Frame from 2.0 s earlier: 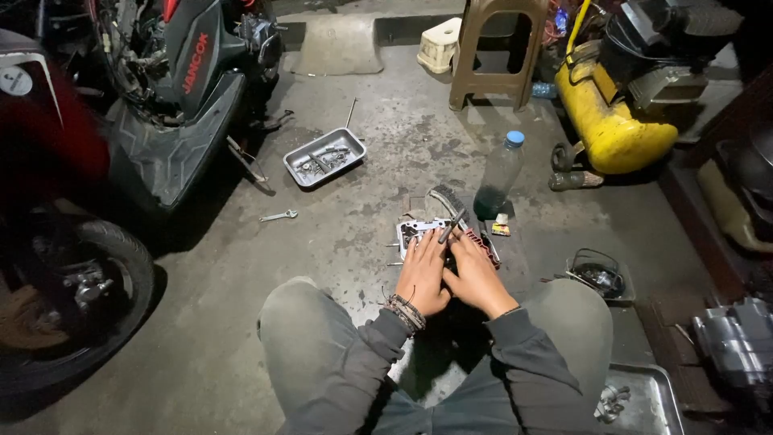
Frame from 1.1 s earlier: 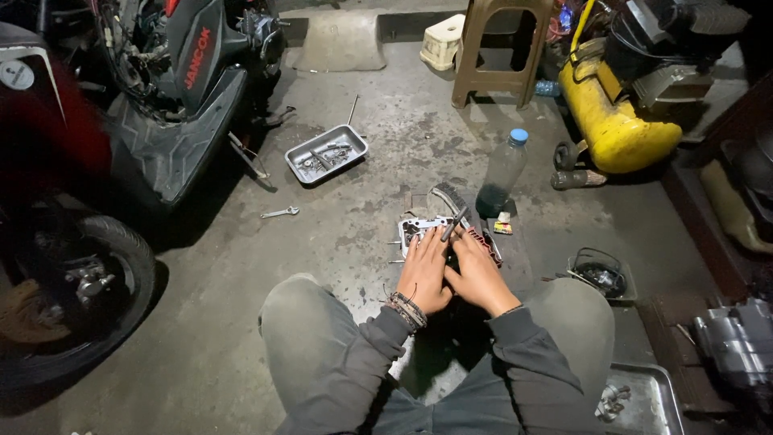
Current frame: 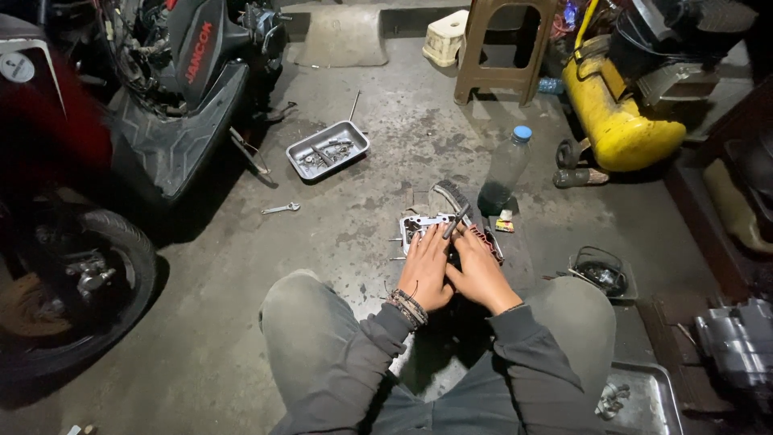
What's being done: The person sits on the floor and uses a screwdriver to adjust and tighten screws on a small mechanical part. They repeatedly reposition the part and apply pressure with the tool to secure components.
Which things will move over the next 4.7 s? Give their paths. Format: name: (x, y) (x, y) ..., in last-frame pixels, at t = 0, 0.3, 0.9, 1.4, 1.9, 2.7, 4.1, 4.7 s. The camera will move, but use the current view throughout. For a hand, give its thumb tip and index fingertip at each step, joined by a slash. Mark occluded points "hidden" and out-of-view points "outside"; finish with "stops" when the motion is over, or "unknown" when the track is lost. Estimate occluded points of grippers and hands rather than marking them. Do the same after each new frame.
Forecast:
right hand: (445, 268)/(448, 234) (445, 268)/(448, 236) (447, 275)/(452, 242) (449, 263)/(452, 233) (453, 255)/(453, 235) (451, 253)/(455, 234) stops

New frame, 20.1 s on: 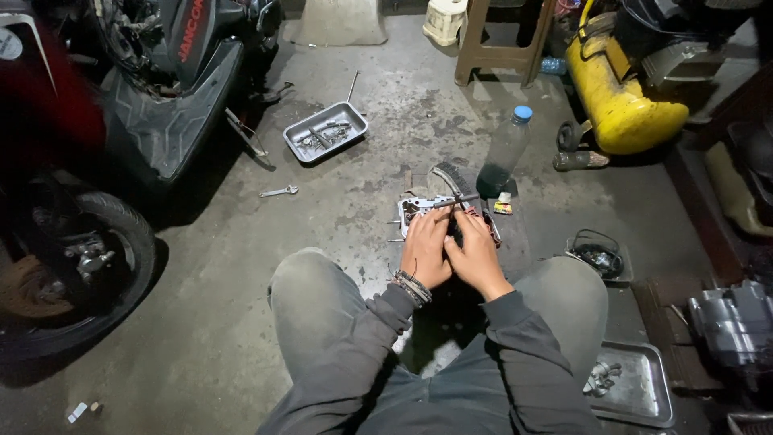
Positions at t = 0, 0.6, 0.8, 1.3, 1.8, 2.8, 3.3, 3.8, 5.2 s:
right hand: (448, 240)/(454, 210) (447, 240)/(454, 212) (448, 240)/(453, 212) (448, 240)/(453, 211) (447, 240)/(454, 212) (447, 240)/(453, 211) (447, 241)/(454, 213) (448, 240)/(454, 211) (446, 214)/(452, 209)

